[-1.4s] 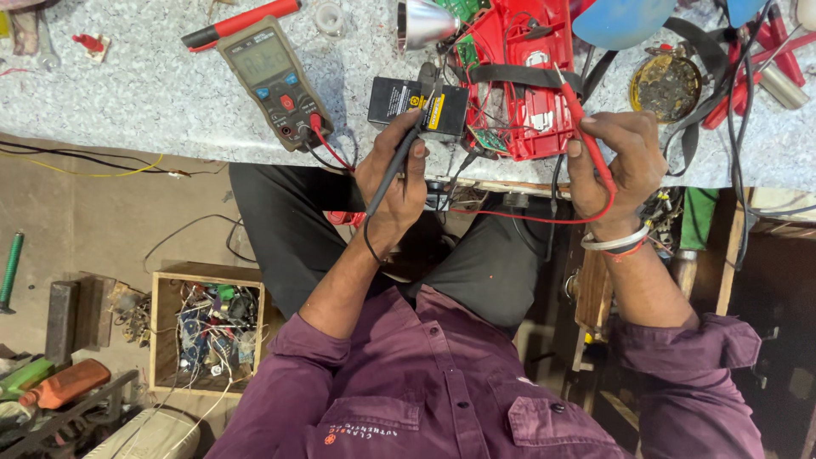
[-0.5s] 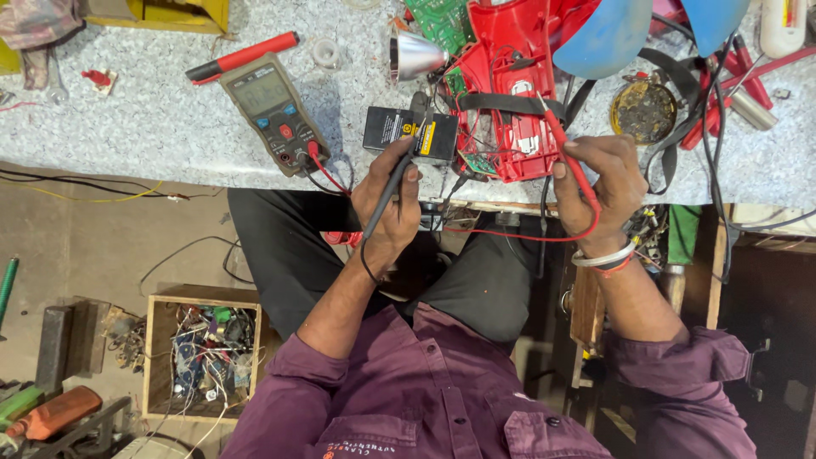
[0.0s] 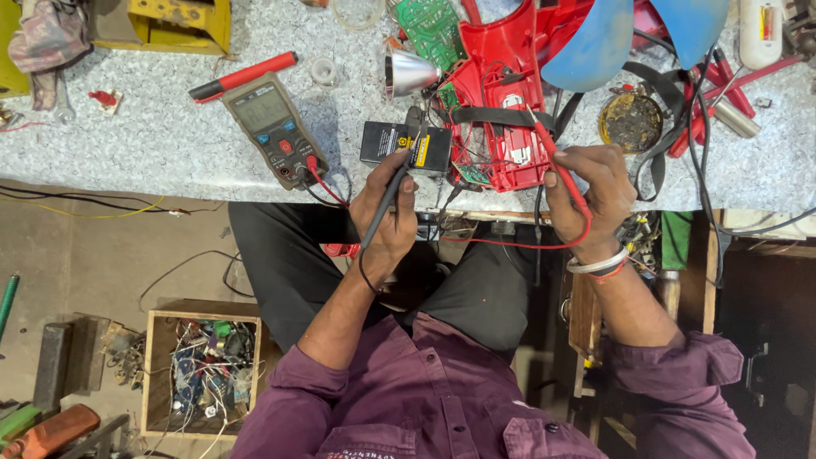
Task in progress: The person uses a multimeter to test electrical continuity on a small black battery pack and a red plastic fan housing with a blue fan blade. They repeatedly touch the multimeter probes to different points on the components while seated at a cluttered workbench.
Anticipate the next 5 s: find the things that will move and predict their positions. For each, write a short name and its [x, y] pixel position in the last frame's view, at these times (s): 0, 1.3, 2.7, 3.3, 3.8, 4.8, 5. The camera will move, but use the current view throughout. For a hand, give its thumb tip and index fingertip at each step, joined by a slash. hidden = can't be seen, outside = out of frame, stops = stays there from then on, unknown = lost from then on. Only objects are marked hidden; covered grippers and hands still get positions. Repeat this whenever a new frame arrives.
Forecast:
black multimeter probe: [391, 190] [454, 246] [467, 231] [469, 231] [470, 231] [473, 226] [475, 223]
red multimeter probe: [555, 157] [573, 231] [578, 216] [582, 215] [582, 215] [581, 210] [581, 207]
left hand: [411, 178]/[399, 153] [466, 239]/[457, 221] [479, 225]/[470, 208] [481, 225]/[472, 208] [482, 225]/[472, 208] [485, 220]/[476, 203] [487, 217]/[478, 200]
right hand: [547, 168]/[560, 157] [569, 236]/[578, 230] [573, 221]/[582, 214] [578, 221]/[587, 214] [577, 220]/[586, 214] [576, 216]/[584, 209] [576, 213]/[585, 207]

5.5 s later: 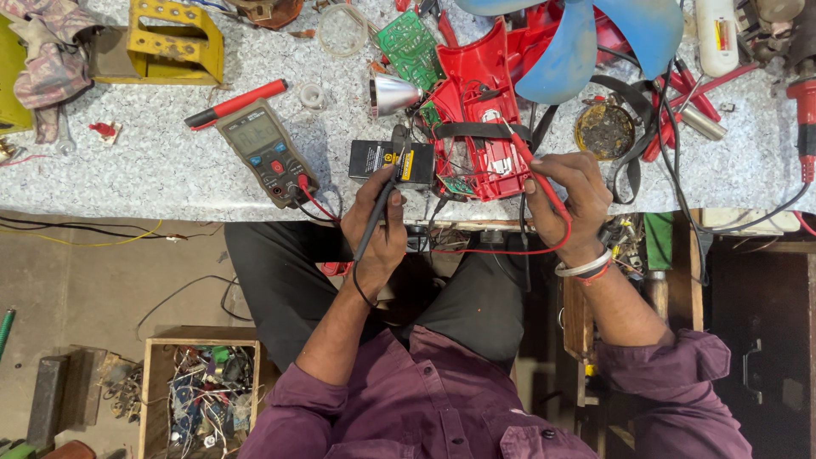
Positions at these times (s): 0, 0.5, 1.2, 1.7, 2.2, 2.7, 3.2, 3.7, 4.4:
black multimeter probe: [383, 200] [384, 208] [387, 206] [388, 204] [392, 199] [404, 195] [411, 184] stops
red multimeter probe: [533, 166] [535, 173] [539, 171] [539, 169] [540, 164] [540, 163] [543, 153] stops
left hand: [397, 192]/[384, 169] [398, 197]/[386, 175] [402, 196]/[390, 172] [403, 194]/[391, 171] [407, 189]/[395, 167] [420, 183]/[408, 160] [425, 172]/[415, 151] stops
right hand: [527, 176]/[536, 164] [529, 182]/[540, 170] [534, 180]/[545, 168] [534, 176]/[546, 164] [533, 173]/[545, 162] [536, 171]/[546, 161] [536, 162]/[547, 151] stops

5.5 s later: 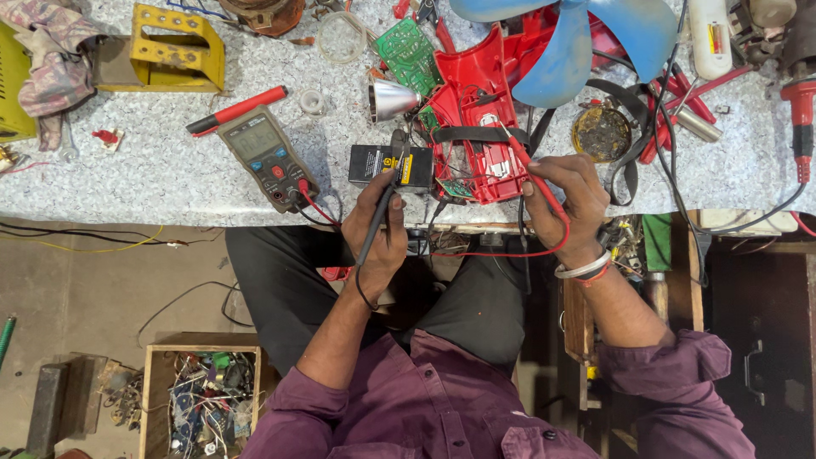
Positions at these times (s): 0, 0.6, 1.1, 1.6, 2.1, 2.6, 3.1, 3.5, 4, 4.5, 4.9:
black multimeter probe: [383, 205] [384, 197] [383, 184] [380, 176] [383, 173] [380, 164] [382, 153] [380, 148] [383, 151] [387, 150] [386, 128]
red multimeter probe: [530, 170] [528, 163] [527, 150] [528, 143] [529, 138] [527, 129] [526, 119] [525, 116] [525, 118] [521, 114] [503, 110]
left hand: [400, 192]/[387, 167] [400, 182]/[389, 159] [399, 170]/[388, 145] [396, 164]/[385, 138] [398, 158]/[387, 132] [396, 147]/[385, 124] [398, 135]/[385, 110] [399, 130]/[387, 104] [397, 139]/[387, 117] [405, 129]/[395, 104] [402, 105]/[390, 80]
right hand: [525, 178]/[535, 166] [524, 171]/[532, 160] [522, 160]/[531, 148] [522, 152]/[533, 140] [522, 149]/[533, 135] [521, 138]/[531, 125] [518, 128]/[528, 115] [517, 122]/[527, 109] [520, 126]/[528, 114] [514, 120]/[523, 104] [497, 110]/[503, 96]

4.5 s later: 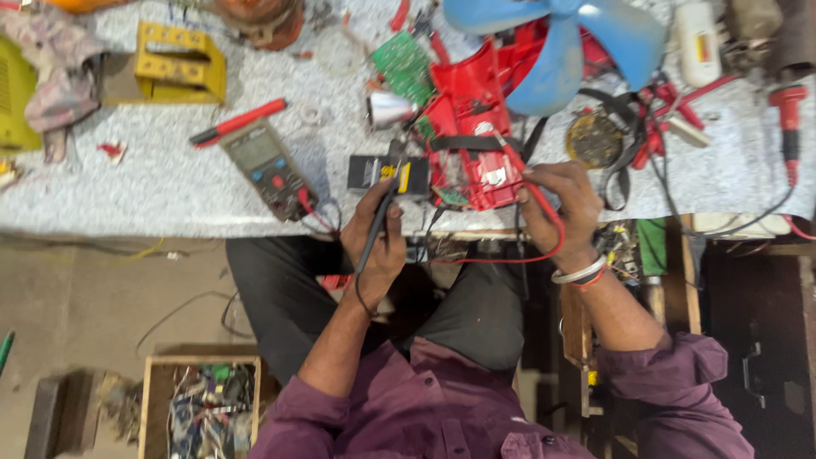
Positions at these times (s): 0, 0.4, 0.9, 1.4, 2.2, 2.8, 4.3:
black multimeter probe: [380, 214] [378, 188] [298, 196] [351, 286] [361, 295] [367, 389] [396, 416]
red multimeter probe: [524, 175] [505, 165] [441, 164] [472, 253] [466, 268] [474, 364] [519, 384]
left hand: [399, 193]/[387, 166] [395, 165]/[382, 138] [311, 187]/[300, 162] [366, 267]/[357, 244] [375, 278]/[367, 257] [380, 370]/[372, 348] [411, 396]/[402, 377]
right hand: [517, 180]/[526, 165] [497, 165]/[504, 152] [439, 176]/[444, 161] [467, 260]/[473, 250] [464, 271]/[468, 264] [466, 358]/[470, 353] [513, 384]/[520, 379]

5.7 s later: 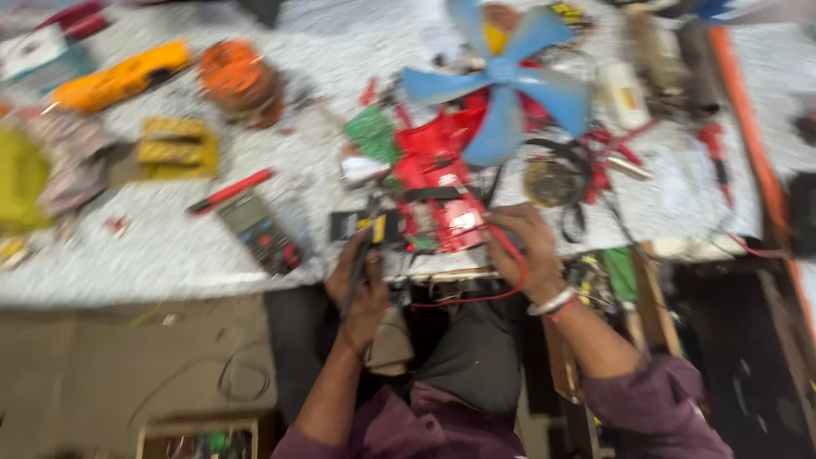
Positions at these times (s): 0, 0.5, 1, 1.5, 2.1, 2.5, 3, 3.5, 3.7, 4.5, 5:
black multimeter probe: [360, 263] [316, 235] [322, 268] [314, 278] [303, 275] [296, 269] [289, 263] [286, 260] [284, 262] stops
red multimeter probe: [496, 232] [449, 184] [442, 220] [440, 236] [431, 229] [425, 223] [418, 219] [413, 215] stops
left hand: [376, 235]/[362, 210] [328, 217]/[316, 196] [336, 241]/[326, 222] [328, 256]/[317, 235] [317, 249]/[305, 229] [312, 242]/[299, 222] [304, 237]/[292, 216] [301, 234]/[288, 213] [300, 235]/[287, 213] [294, 237]/[280, 217] [295, 238]/[282, 219]
right hand: [485, 227]/[488, 213] [448, 194]/[453, 182] [438, 225]/[442, 213] [436, 240]/[440, 228] [430, 237]/[432, 223] [422, 229]/[425, 217] [415, 225]/[418, 212] [410, 223]/[415, 211] [408, 224]/[412, 211] stops

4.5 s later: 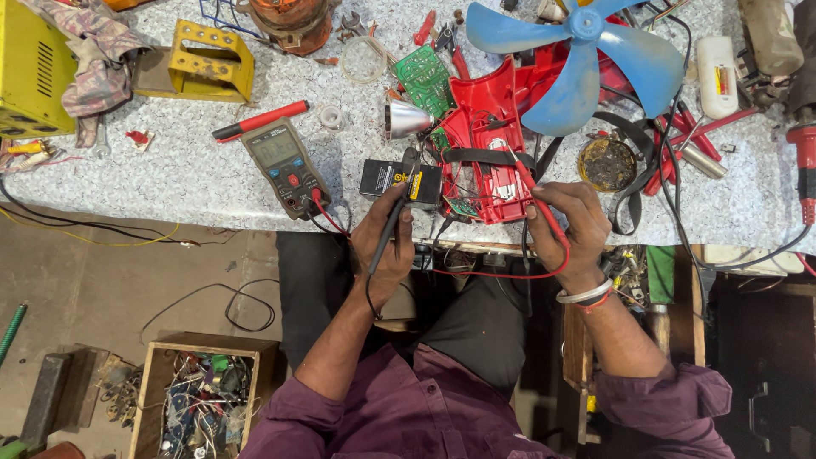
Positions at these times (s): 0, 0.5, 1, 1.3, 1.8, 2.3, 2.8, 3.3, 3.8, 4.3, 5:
black multimeter probe: [389, 223] [389, 225] [389, 224] [392, 230] [392, 238] [388, 241] [387, 241] [386, 245] [384, 243] [383, 247] [380, 253]
red multimeter probe: [537, 196] [537, 197] [537, 197] [538, 202] [539, 208] [538, 211] [536, 211] [533, 214] [531, 213] [530, 216] [529, 221]
left hand: [410, 198]/[400, 172] [411, 199]/[401, 175] [411, 196]/[401, 172] [412, 199]/[404, 174] [413, 209]/[403, 184] [410, 213]/[399, 188] [409, 212]/[398, 188] [407, 218]/[397, 193] [404, 219]/[394, 195] [405, 224]/[395, 199] [401, 229]/[391, 206]
right hand: [529, 203]/[540, 191] [530, 204]/[539, 192] [529, 203]/[539, 190] [530, 207]/[541, 195] [531, 214]/[542, 202] [529, 217]/[540, 205] [527, 216]/[539, 204] [526, 220]/[536, 210] [525, 220]/[533, 210] [522, 225]/[532, 213] [521, 231]/[531, 219]

